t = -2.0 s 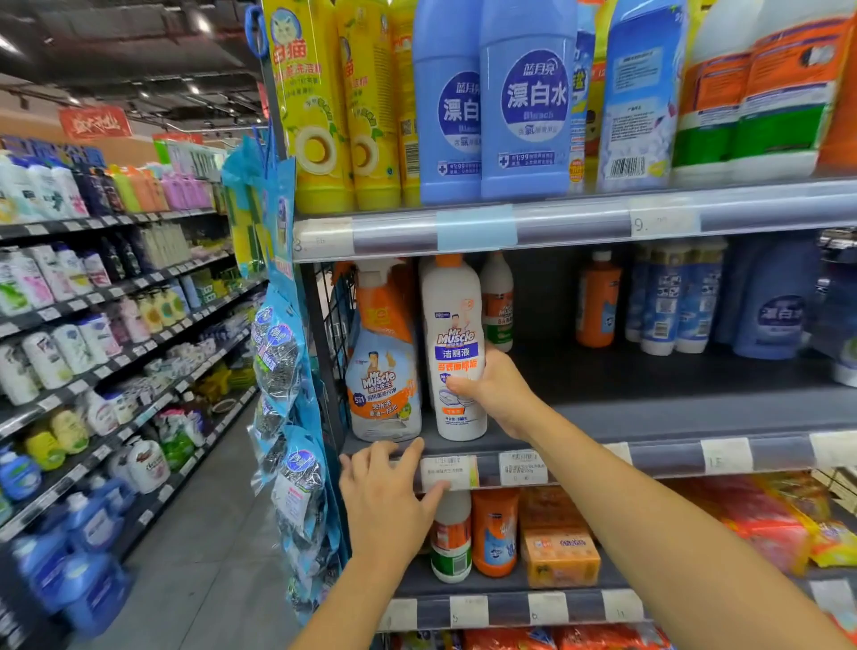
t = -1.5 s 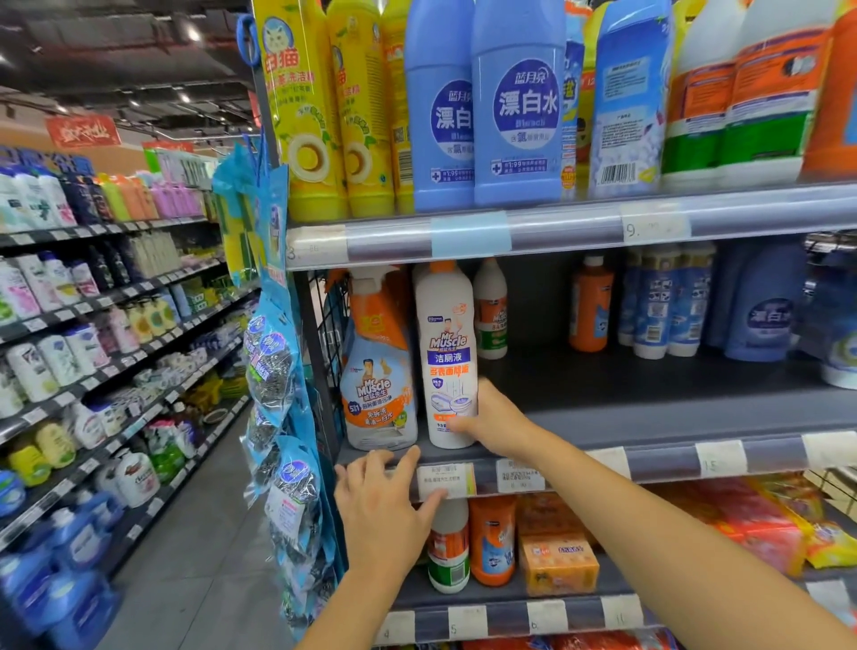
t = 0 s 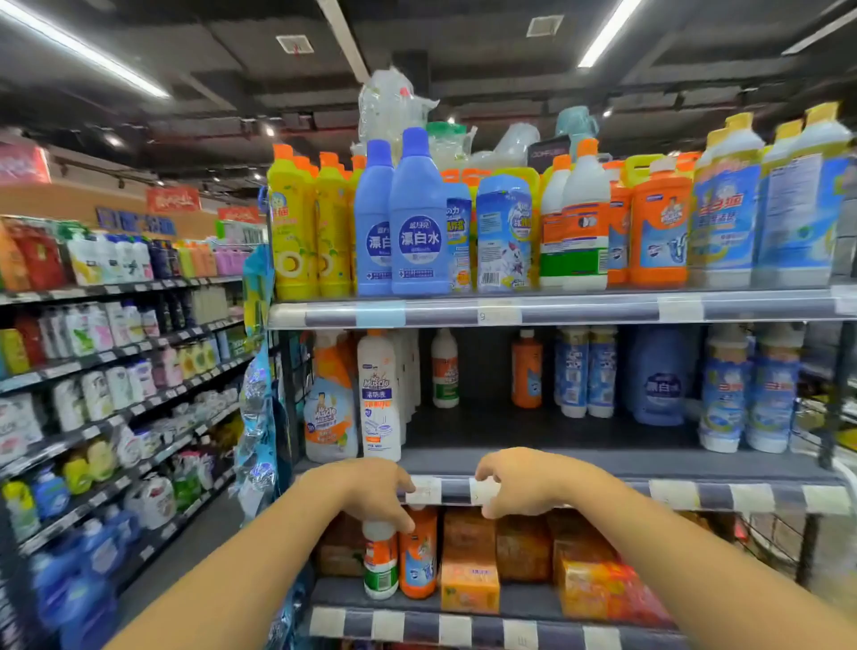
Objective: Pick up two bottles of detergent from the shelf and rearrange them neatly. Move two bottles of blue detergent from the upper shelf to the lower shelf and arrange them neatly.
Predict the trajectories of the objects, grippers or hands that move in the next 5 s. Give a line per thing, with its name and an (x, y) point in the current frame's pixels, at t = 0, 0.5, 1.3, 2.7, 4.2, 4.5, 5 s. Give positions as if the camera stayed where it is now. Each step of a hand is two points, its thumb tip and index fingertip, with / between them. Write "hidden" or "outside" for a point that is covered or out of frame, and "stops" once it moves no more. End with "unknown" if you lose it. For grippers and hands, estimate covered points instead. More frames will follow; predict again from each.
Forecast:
blue bleach bottle: (419, 217) (419, 217) (419, 217) (419, 218) (499, 265) (600, 418) (701, 618)
blue oxygen stain remover tub: (503, 235) (503, 235) (503, 235) (500, 235) (647, 257) (794, 434) outside
left hand: (411, 523)/(412, 488) (500, 521)/(486, 467) (423, 352)/(422, 331) (445, 240)/(407, 238) (535, 334)/(503, 290) (647, 504)/(590, 434) outside/(669, 611)
right hand: (482, 507)/(475, 475) (630, 507)/(597, 460) (543, 324)/(538, 302) (477, 258)/(490, 254) (601, 290)/(626, 271) (748, 475)/(759, 436) outside

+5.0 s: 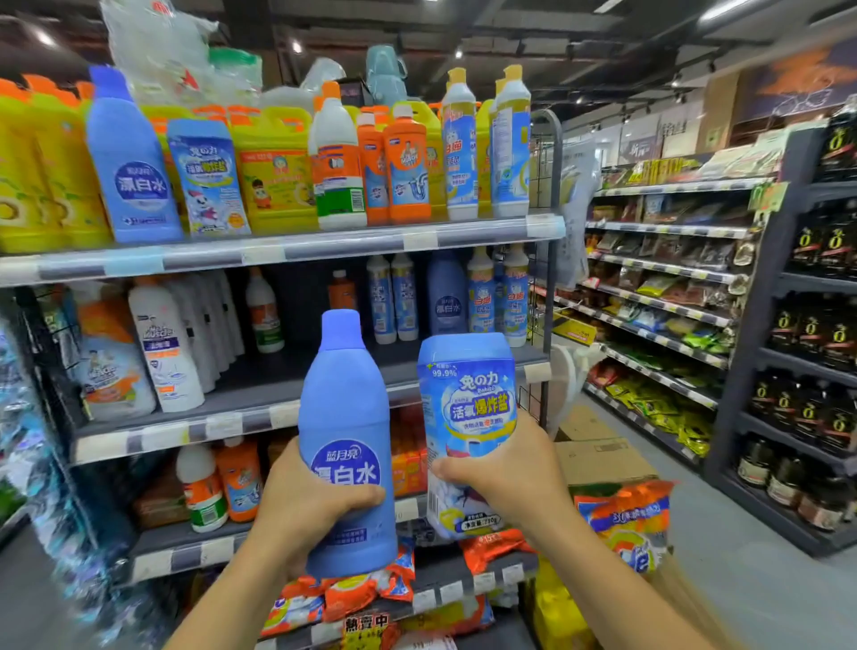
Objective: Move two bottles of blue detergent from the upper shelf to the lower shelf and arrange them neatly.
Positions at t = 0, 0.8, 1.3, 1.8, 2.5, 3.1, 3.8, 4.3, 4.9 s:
blue bleach bottle: (345, 449) (351, 428) (376, 347) (412, 318) (439, 308) (444, 304) (448, 303) stops
blue oxygen stain remover tub: (470, 433) (452, 415) (435, 354) (461, 345) (497, 332) (509, 329) (517, 330) (528, 333) (552, 335)
left hand: (382, 506)/(348, 455) (383, 477)/(353, 438) (398, 382)/(383, 362) (431, 335)/(417, 332) (457, 327)/(435, 315) (457, 323)/(441, 309) (460, 322)/(441, 305) (449, 324)/(434, 315) (497, 318)/(460, 311)
right hand: (434, 468)/(465, 429) (426, 447)/(450, 426) (422, 384)/(435, 361) (448, 372)/(461, 358) (479, 361)/(492, 349) (493, 358)/(502, 347) (498, 355)/(510, 346) (508, 359)/(520, 349) (531, 363)/(541, 350)

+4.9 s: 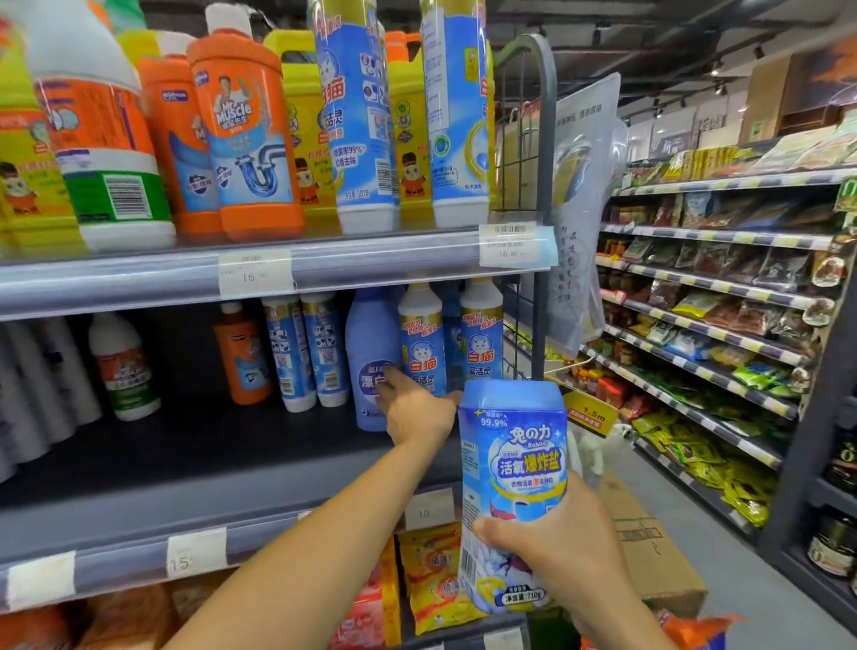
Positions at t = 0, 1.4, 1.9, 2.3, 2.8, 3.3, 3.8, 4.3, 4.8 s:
blue oxygen stain remover tub: (513, 492) (429, 439) (450, 452) (461, 463) (528, 469) (546, 457) (478, 381) (477, 366) (478, 366)
white and blue detergent bottle with yellow cap: (422, 348) (284, 367) (283, 358) stops
white and blue detergent bottle with yellow cap: (482, 335) (482, 335) (482, 335) (482, 335) (483, 349) (464, 365) (362, 381) (276, 396) (251, 397)
left hand: (451, 389)/(395, 374) (320, 396)/(284, 376) (317, 384)/(282, 372) (313, 391)/(275, 382) (486, 373)/(465, 358) (491, 387)/(459, 365) (390, 394)/(363, 370) (311, 409)/(281, 387) (290, 409)/(257, 389)
right hand: (473, 533)/(505, 485) (392, 474)/(431, 440) (407, 487)/(447, 456) (420, 501)/(456, 465) (482, 506)/(523, 465) (502, 493)/(535, 458) (445, 406)/(472, 391) (443, 391)/(486, 364) (445, 394)/(488, 365)

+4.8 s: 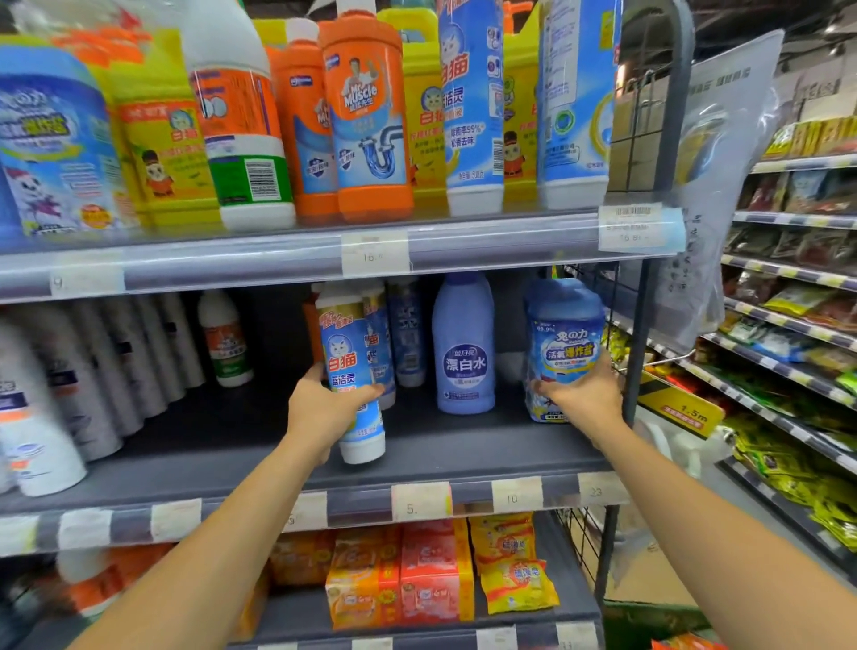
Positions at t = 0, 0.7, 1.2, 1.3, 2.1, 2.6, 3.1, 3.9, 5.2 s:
white and blue detergent bottle with yellow cap: (351, 373) (340, 362) (353, 357) (353, 357) (360, 351) (338, 352) stops
blue bleach bottle: (7, 208) (7, 208) (7, 208) (7, 208) (7, 208) (7, 208) (7, 208) (7, 208) outside
blue oxygen stain remover tub: (60, 145) (60, 145) (60, 145) (60, 145) (60, 145) (60, 145) (60, 145) (60, 145) (88, 160)
left hand: (383, 386)/(352, 365) (380, 378)/(349, 356) (397, 388)/(358, 363) (398, 408)/(363, 383) (393, 419)/(362, 397) (394, 471)/(372, 466) (260, 599)/(278, 528) outside (5, 153)/outside
right hand: (529, 382)/(574, 355) (472, 492)/(494, 463) (472, 490)/(494, 463) (472, 490)/(494, 462) (471, 487)/(492, 462) (469, 479)/(479, 446) (355, 534)/(372, 490) outside/(46, 238) (17, 172)/(136, 154)

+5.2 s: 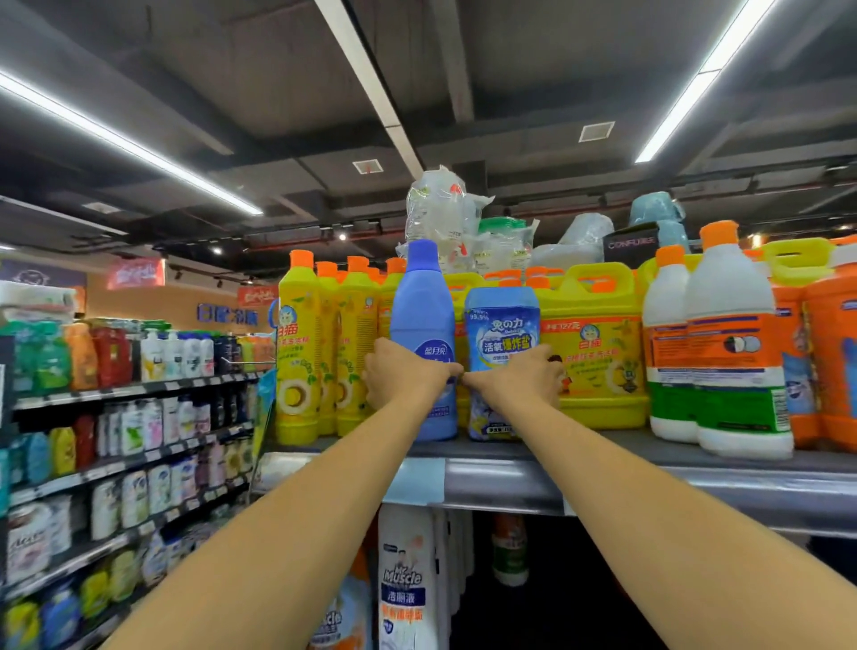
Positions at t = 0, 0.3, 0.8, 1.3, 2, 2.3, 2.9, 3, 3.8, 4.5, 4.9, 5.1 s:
blue bleach bottle: (423, 342) (432, 337) (460, 291) outside hidden hidden outside outside outside outside outside outside
blue oxygen stain remover tub: (502, 362) (506, 360) (602, 291) hidden hidden hidden outside outside outside outside outside outside
left hand: (464, 360)/(398, 351) (472, 359)/(413, 342) (514, 341)/(455, 289) outside unknown
right hand: (459, 373)/(536, 357) (462, 362)/(537, 356) (539, 302)/(629, 291) outside unknown

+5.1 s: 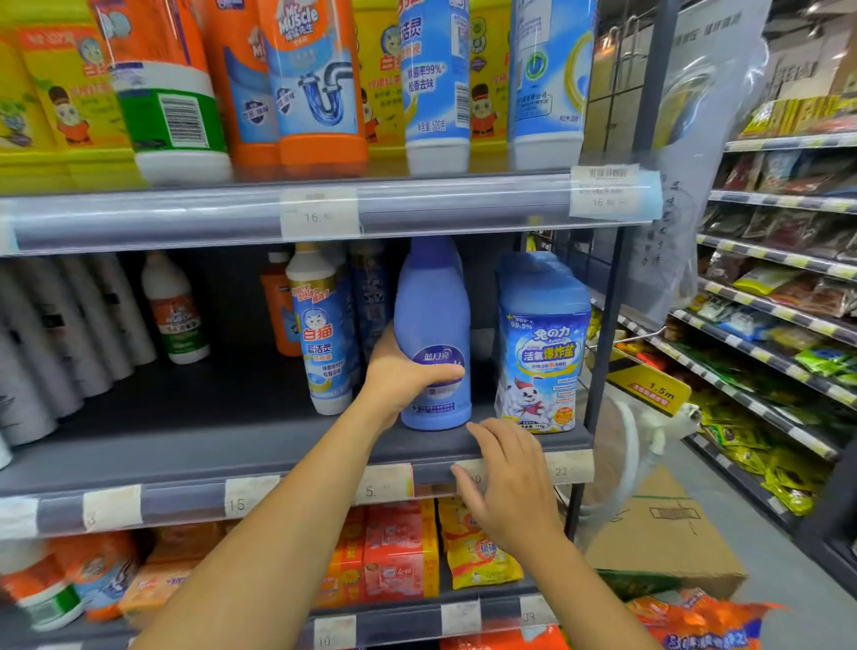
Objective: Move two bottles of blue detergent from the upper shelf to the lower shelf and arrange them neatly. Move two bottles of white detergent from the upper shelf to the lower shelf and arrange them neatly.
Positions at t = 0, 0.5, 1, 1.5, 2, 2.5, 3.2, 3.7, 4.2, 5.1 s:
white and blue detergent bottle with yellow cap: (437, 67) (437, 67) (437, 67) (437, 67) (437, 67) (437, 67) (439, 27) (447, 51) outside (198, 402)
white and blue detergent bottle with yellow cap: (552, 60) (552, 60) (552, 60) (552, 60) (552, 60) (552, 60) (555, 25) (560, 47) outside (522, 335)
left hand: (461, 371)/(423, 329) (452, 401)/(428, 356) (453, 401)/(433, 356) (413, 448)/(404, 411) (350, 487)/(363, 433) (428, 404)/(425, 331) (459, 10)/outside (486, 67)/(431, 41) outside (189, 596)/(86, 513)
right hand: (457, 464)/(473, 429) (446, 474)/(467, 443) (445, 474)/(466, 445) (438, 467)/(461, 437) (415, 472)/(435, 423) (465, 404)/(481, 338) (536, 36)/(602, 25) (507, 63)/(561, 43) outside (448, 523)/(523, 438)

